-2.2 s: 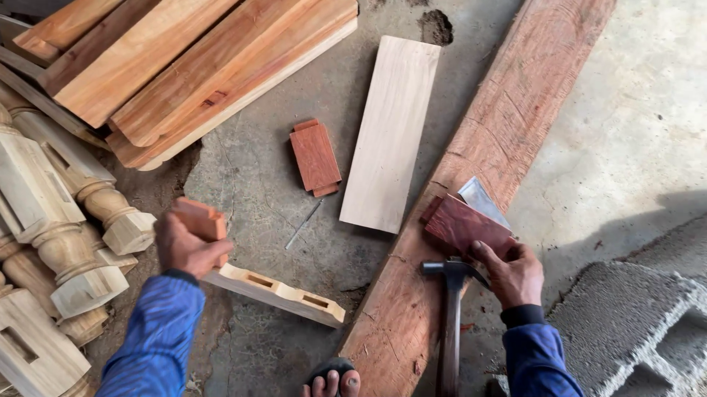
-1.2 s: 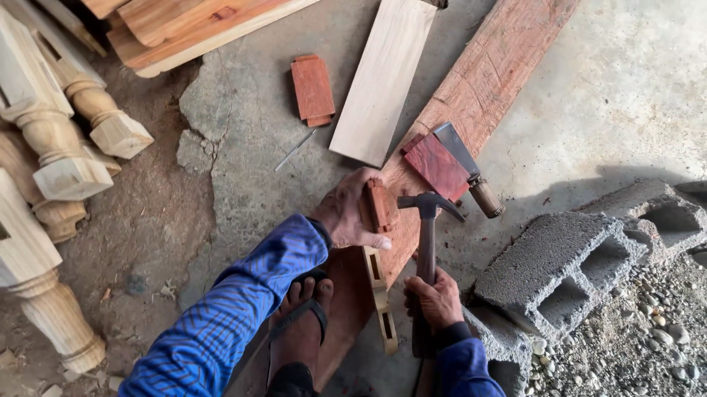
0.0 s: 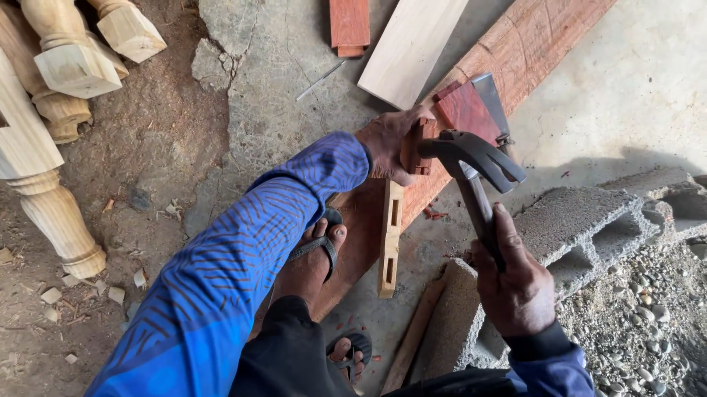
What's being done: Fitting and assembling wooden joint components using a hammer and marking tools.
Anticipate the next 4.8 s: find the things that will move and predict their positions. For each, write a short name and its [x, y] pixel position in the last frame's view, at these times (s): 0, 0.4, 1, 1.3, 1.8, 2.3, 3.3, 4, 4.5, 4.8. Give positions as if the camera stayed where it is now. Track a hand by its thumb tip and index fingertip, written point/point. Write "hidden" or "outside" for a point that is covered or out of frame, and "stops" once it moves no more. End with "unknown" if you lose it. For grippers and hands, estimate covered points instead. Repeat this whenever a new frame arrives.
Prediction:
pale wooden rail with mortise slots: [393, 218] [395, 213] [396, 211] [398, 222] [397, 221] [396, 220] [383, 222] [375, 232] [377, 216] [370, 222]
orange-brown tenoned wooden slat: [419, 147] [419, 142] [420, 141] [419, 154] [413, 155] [411, 155] [342, 182] [323, 183] [327, 163] [324, 156]
dark red tenoned wooden slat: [467, 112] [467, 112] [467, 112] [467, 112] [467, 112] [467, 112] [482, 112] [515, 196] [488, 208] [459, 209]
claw hammer: [475, 198] [489, 202] [480, 195] [474, 204] [489, 209] [489, 201] [447, 170] stops
left hand: [412, 180]/[433, 126] [411, 181]/[430, 121] [414, 179]/[432, 123] [408, 182]/[419, 124] [402, 187]/[415, 128] [398, 191]/[409, 131] [358, 192]/[350, 149] [348, 206]/[325, 148] [351, 191]/[328, 134] [342, 182]/[308, 125]
right hand: [482, 253]/[504, 211] [481, 255]/[509, 218] [479, 252]/[509, 214] [473, 257]/[501, 216] [485, 261]/[516, 222] [479, 257]/[502, 219] [469, 151]/[514, 114] [544, 227]/[482, 215] [481, 261]/[474, 223] [472, 241]/[481, 220]

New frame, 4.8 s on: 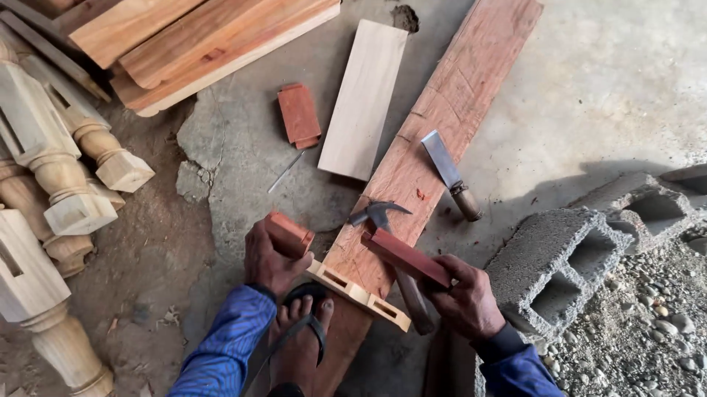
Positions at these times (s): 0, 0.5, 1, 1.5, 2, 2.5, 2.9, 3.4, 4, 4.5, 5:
pale wooden rail with mortise slots: [340, 285] [347, 283] [349, 283] [340, 278] [327, 261] [317, 260] [319, 251] [361, 290] [360, 295] [367, 301] [369, 306]
orange-brown tenoned wooden slat: [288, 236] [306, 211] [301, 218] [303, 227] [296, 237] [292, 238] [295, 237] [293, 234] [294, 230] [293, 229] [289, 239]
dark red tenoned wooden slat: [407, 259] [362, 249] [353, 243] [343, 259] [333, 266] [321, 275] [326, 282] [334, 277] [329, 273] [323, 269] [321, 279]
claw hammer: [390, 245] [390, 245] [390, 245] [390, 245] [390, 245] [390, 245] [390, 245] [390, 228] [397, 294] [374, 297] [371, 296]
left hand: [309, 254]/[270, 213] [317, 244]/[285, 212] [318, 246]/[283, 212] [318, 251]/[289, 214] [317, 253]/[285, 214] [319, 272]/[273, 239] [339, 280]/[343, 244] [352, 280]/[341, 266] [340, 283]/[340, 266] [343, 280]/[337, 266] [343, 266]/[336, 265]
right hand: [427, 284]/[431, 264] [377, 237]/[380, 222] [368, 232]/[371, 216] [351, 268]/[360, 249] [344, 278]/[353, 256] [337, 289]/[348, 269] [341, 298]/[344, 273] [395, 256]/[412, 239] [414, 320]/[432, 300] [398, 324]/[418, 304] [396, 319]/[422, 307]

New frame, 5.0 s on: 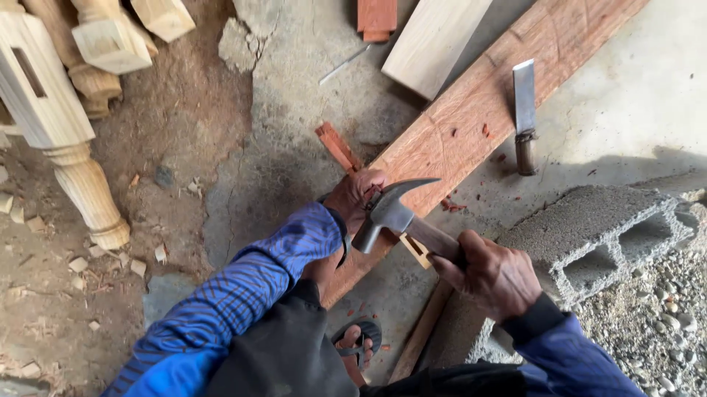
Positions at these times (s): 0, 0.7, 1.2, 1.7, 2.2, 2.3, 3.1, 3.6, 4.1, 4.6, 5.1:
pale wooden rail with mortise slots: [408, 241] [412, 243] [399, 231] [387, 220] [376, 179] [377, 184] [377, 192] [392, 257] [423, 256] [412, 259] [425, 264]
orange-brown tenoned wooden slat: [338, 148] [338, 142] [331, 152] [325, 146] [366, 95] [366, 98] [343, 112] [357, 125] [405, 121] [396, 146] [386, 141]
dark red tenoned wooden slat: [373, 200] [378, 192] [373, 198] [376, 196] [419, 149] [418, 148] [404, 153] [323, 185] [354, 186] [356, 180] [358, 181]
claw hammer: [423, 232] [427, 233] [423, 240] [436, 250] [501, 191] [512, 187] [482, 165] [500, 152] [502, 173] stops
left hand: [391, 193]/[381, 190] [389, 207]/[383, 192] [385, 204]/[378, 192] [384, 211]/[378, 190] [422, 157]/[417, 130] [427, 137]/[419, 125] [410, 132]/[398, 134] [281, 144]/[338, 160] [305, 121]/[385, 160] [323, 145]/[383, 151] [320, 134]/[388, 149]
right hand: [440, 262]/[471, 257] [441, 276]/[469, 270] [438, 270]/[467, 266] [440, 276]/[463, 265] [489, 224]/[480, 240] [503, 215]/[489, 235] [480, 179]/[470, 200] [460, 184]/[483, 176] [426, 203]/[388, 198] [431, 205]/[396, 198] [426, 203]/[389, 202]

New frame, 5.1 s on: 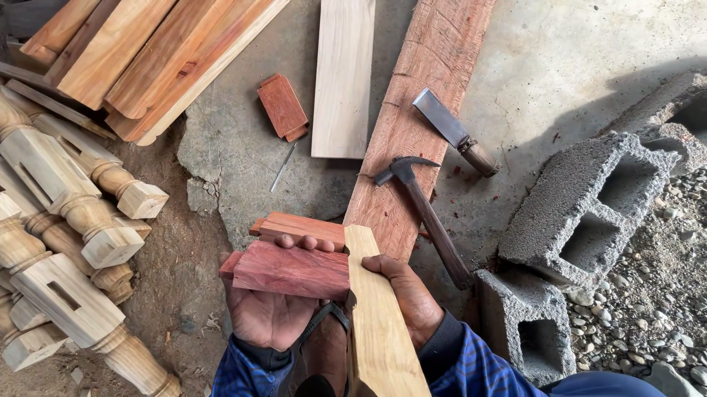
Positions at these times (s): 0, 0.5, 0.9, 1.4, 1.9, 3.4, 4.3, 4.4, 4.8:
pale wooden rail with mortise slots: [376, 318] [367, 310] [331, 327] [329, 318] [291, 310] [353, 301] [358, 300] stops
orange-brown tenoned wooden slat: [300, 230] [319, 194] [295, 211] [287, 217] [309, 252] [373, 222] stops
dark red tenoned wooden slat: [289, 271] [382, 246] [372, 261] [369, 254] [364, 304] [374, 291] [378, 289] [381, 287] [379, 293]
claw hammer: [421, 205] [421, 205] [421, 205] [421, 205] [419, 218] [431, 210] [430, 255] [436, 272] [431, 255]
left hand: [229, 258]/[288, 244] [286, 257]/[284, 218] [276, 267]/[303, 254] [233, 288]/[267, 255] [234, 278]/[273, 240] [378, 247]/[373, 192] [378, 248]/[374, 192] [379, 248]/[375, 191] [376, 251]/[375, 199]
right hand: [369, 260]/[344, 269] [323, 285]/[302, 302] [275, 303]/[230, 326] [389, 288]/[367, 297] [434, 232]/[455, 217] [463, 267]/[463, 253] [470, 292]/[484, 287] [461, 300]/[470, 291] [463, 294]/[471, 292]

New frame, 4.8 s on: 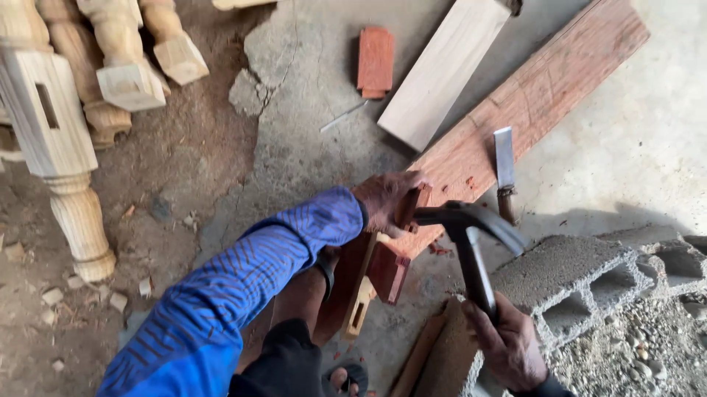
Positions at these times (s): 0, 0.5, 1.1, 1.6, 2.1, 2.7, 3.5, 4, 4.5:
pale wooden rail with mortise slots: [362, 273] [416, 286] [395, 287] [394, 327] [314, 336] [402, 282] [360, 217] [353, 203] [360, 187]
orange-brown tenoned wooden slat: [414, 207] [385, 215] [385, 205] [326, 247] [287, 259] [307, 242] [336, 156] [321, 144] hidden
dark red tenoned wooden slat: [388, 272] [377, 291] [396, 276] [389, 276] [357, 272] [381, 266] [376, 193] [360, 178] [362, 175]
orange-brown tenoned wooden slat: [374, 63] [374, 63] [374, 63] [374, 63] [374, 63] [374, 63] [374, 63] [374, 63] [405, 49]
claw hammer: [471, 259] [458, 237] [468, 243] stops
left hand: [401, 233]/[426, 185] [386, 246]/[400, 189] [387, 239]/[384, 187] [328, 224]/[326, 234] [276, 299]/[288, 275] [285, 257]/[306, 237] [317, 161]/[317, 160] [309, 162]/[288, 142] [384, 107]/[356, 66]
right hand: [470, 303]/[473, 304] [431, 259]/[436, 256] [381, 284]/[389, 258] [395, 273]/[374, 276] [347, 309]/[340, 272] [386, 282]/[379, 266] [357, 261]/[372, 236] [362, 247]/[364, 223] [356, 246]/[359, 221]

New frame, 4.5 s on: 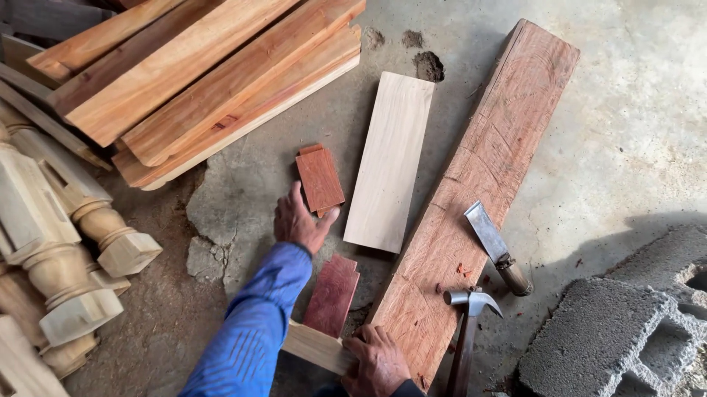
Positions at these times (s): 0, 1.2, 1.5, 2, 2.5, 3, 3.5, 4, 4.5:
pale wooden rail with mortise slots: [315, 347] outside outside outside outside outside outside outside outside
orange-brown tenoned wooden slat: hidden [354, 309] [361, 307] [361, 307] [361, 307] [349, 303] [334, 319] [330, 311] [325, 312]
dark red tenoned wooden slat: [331, 296] [403, 304] [430, 327] [430, 327] [430, 327] [426, 319] [412, 351] [409, 344] [405, 343]
orange-brown tenoned wooden slat: [319, 180] [457, 386] [489, 392] outside outside outside [504, 383] [467, 378] [466, 379]
left hand: [334, 213]/[293, 184] [434, 374]/[429, 340] [453, 376]/[452, 343] outside/[453, 356] outside [429, 338]/[414, 272] [410, 362]/[402, 298] [403, 358]/[402, 293] [398, 357]/[398, 291]
right hand: [349, 376]/[346, 343] outside/[441, 373] [483, 388]/[462, 368] outside/[508, 378] outside outside/[494, 378] [501, 374]/[487, 343] [469, 366]/[454, 344] [467, 371]/[452, 348]

